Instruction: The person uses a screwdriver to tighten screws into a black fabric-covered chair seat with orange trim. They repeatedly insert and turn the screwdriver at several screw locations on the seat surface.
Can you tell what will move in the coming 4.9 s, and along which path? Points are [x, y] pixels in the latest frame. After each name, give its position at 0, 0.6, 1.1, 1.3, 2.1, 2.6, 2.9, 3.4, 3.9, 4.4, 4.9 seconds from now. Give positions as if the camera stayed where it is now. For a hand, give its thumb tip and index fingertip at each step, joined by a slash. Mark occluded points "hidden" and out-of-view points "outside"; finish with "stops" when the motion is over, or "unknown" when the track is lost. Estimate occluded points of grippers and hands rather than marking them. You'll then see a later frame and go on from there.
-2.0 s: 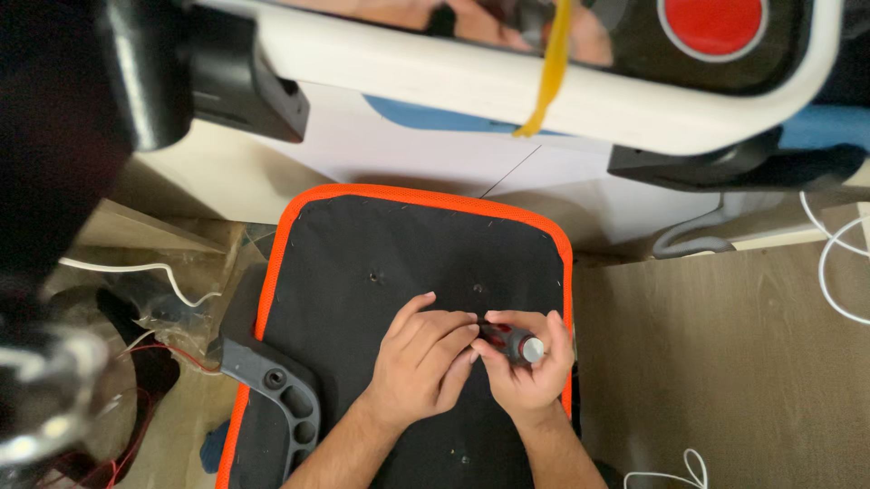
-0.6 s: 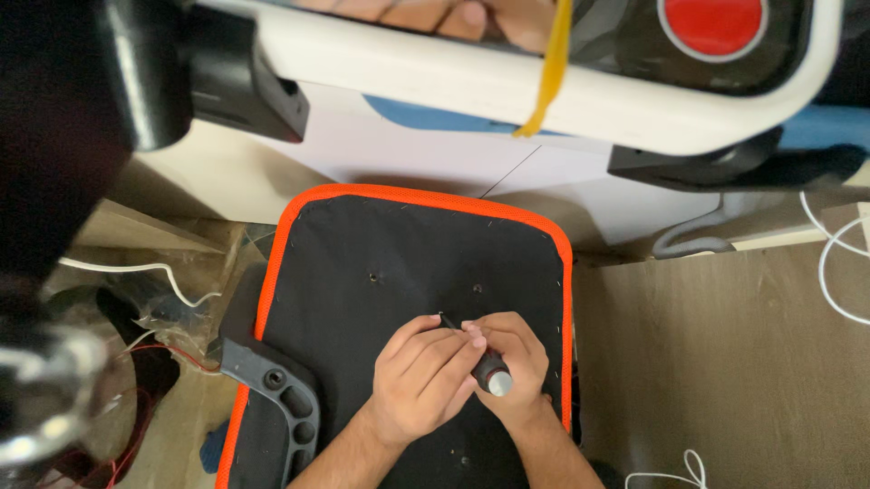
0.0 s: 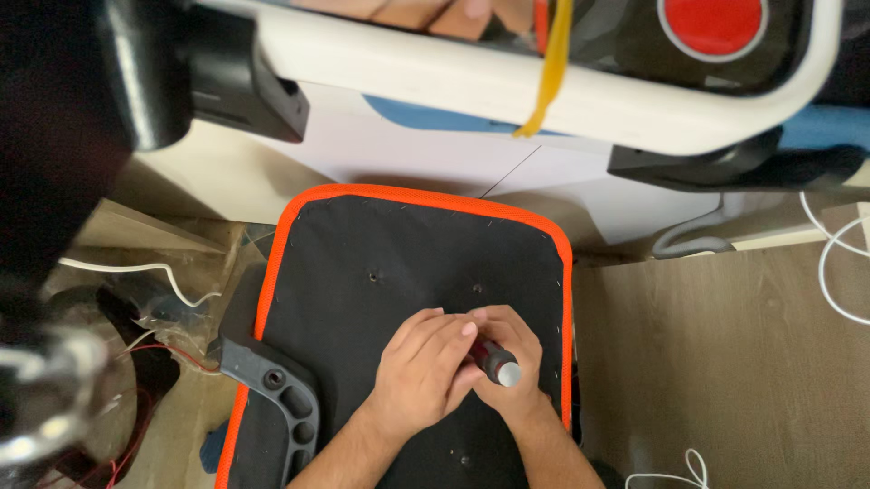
black and red screwdriver with silver cap: [484, 353] [484, 342] [483, 337] [484, 337] [490, 334] [499, 334] [492, 342] [476, 332] [483, 334] [488, 336] [485, 330]
left hand: [486, 368]/[470, 325] [476, 355]/[473, 318] [476, 347]/[470, 318] [483, 353]/[471, 317] [472, 338]/[471, 315] [482, 355]/[474, 334] [489, 355]/[474, 334] [471, 343]/[463, 311] [475, 342]/[464, 318] [476, 343]/[464, 315] [451, 322]/[456, 307]
right hand: [456, 343]/[470, 323] [462, 339]/[465, 313] [460, 337]/[459, 314] [459, 333]/[463, 318] [476, 347]/[483, 304] [475, 332]/[497, 314] [469, 332]/[489, 330] [473, 328]/[474, 321] [481, 332]/[484, 321] [472, 339]/[486, 317] [461, 329]/[476, 309]

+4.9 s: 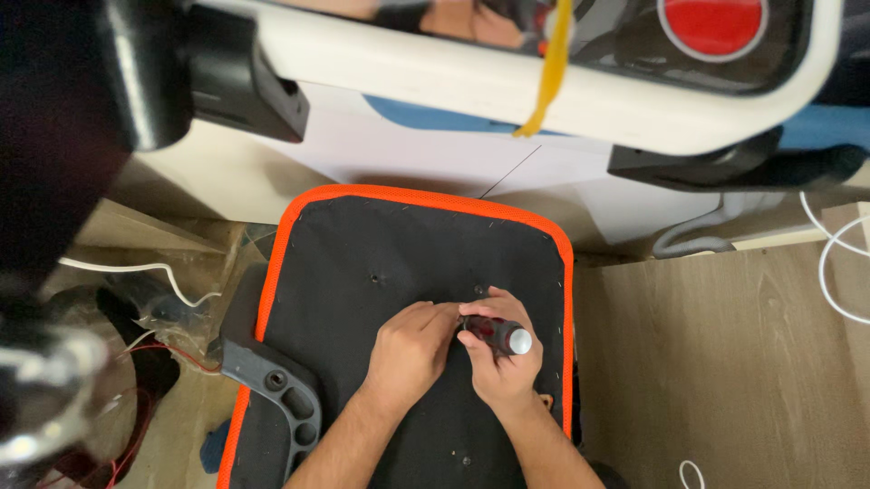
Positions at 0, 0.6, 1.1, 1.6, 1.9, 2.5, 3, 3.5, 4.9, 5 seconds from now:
black and red screwdriver with silver cap: [487, 330] [494, 322] [489, 317] [485, 317] [493, 313] [489, 319] [484, 319] [485, 311] [483, 323] [488, 316]
right hand: [462, 329]/[477, 309] [468, 327]/[476, 299] [469, 325]/[471, 293] [462, 321]/[461, 301] [471, 326]/[476, 294] [457, 315]/[463, 297] [449, 317]/[460, 299] [455, 316]/[468, 296] [453, 319]/[466, 298] [465, 323]/[465, 295]

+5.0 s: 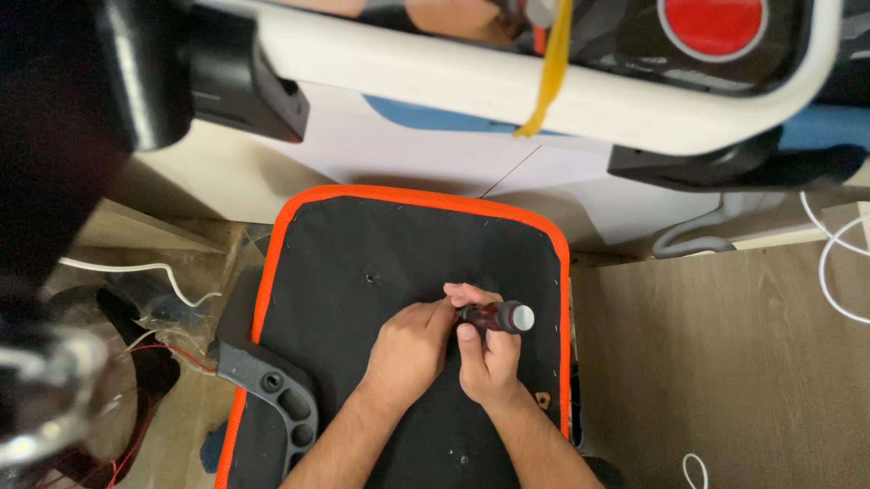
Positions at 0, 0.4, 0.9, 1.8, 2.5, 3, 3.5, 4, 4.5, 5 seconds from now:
right hand: [463, 323]/[463, 295] [454, 318]/[464, 298] [465, 323]/[464, 297] [461, 315]/[468, 295] [459, 319]/[463, 295] [450, 319]/[467, 301] [460, 325]/[462, 299] [446, 324]/[465, 305] [455, 322]/[460, 298] [446, 321]/[462, 301]

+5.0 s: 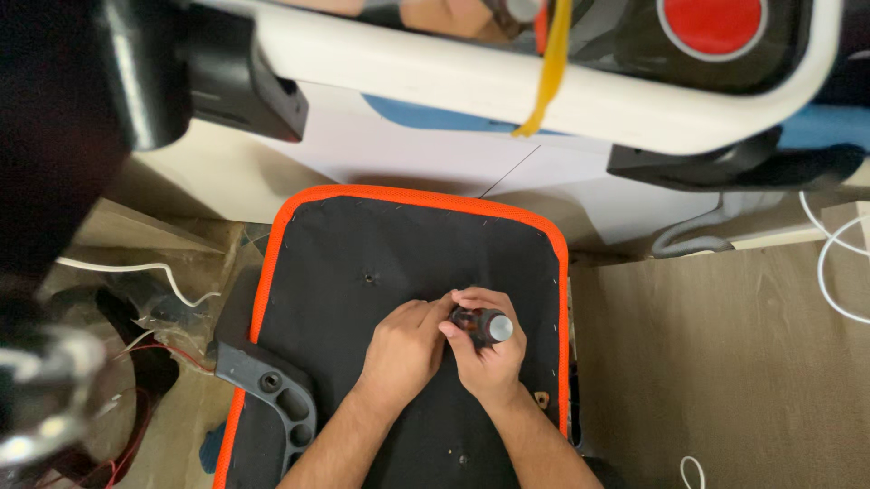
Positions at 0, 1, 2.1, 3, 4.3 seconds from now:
black and red screwdriver with silver cap: [472, 322] [470, 303] [483, 324] [484, 312] [487, 314]
left hand: [443, 324]/[452, 297] [444, 321]/[451, 300] [440, 325]/[452, 305] [432, 320]/[443, 303] [438, 316]/[440, 310]
right hand: [446, 320]/[461, 300] [466, 313]/[459, 287] [451, 326]/[461, 307] [455, 315]/[459, 297] [460, 317]/[462, 289]

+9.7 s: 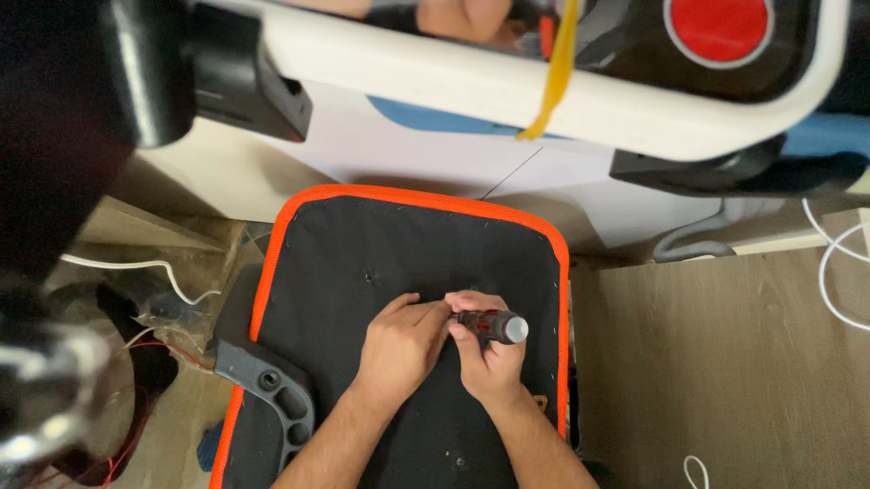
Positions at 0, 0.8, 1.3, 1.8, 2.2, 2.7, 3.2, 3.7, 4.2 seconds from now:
black and red screwdriver with silver cap: [481, 323] [485, 326] [495, 321] [526, 317] [595, 316] [543, 306] [536, 308] [535, 308] [519, 286]
left hand: [448, 323]/[450, 305] [450, 325]/[453, 303] [453, 323]/[456, 306] [439, 316]/[449, 293] [439, 317]/[448, 296] [414, 313]/[430, 289] [423, 311]/[432, 292] [427, 311]/[433, 293] [431, 316]/[434, 292]
right hand: [453, 320]/[460, 300] [448, 321]/[467, 301] [465, 326]/[482, 294] [500, 317]/[524, 290] [577, 309]/[609, 290] [519, 305]/[550, 282] [513, 305]/[543, 282] [515, 308]/[544, 278] [502, 287]/[513, 251]

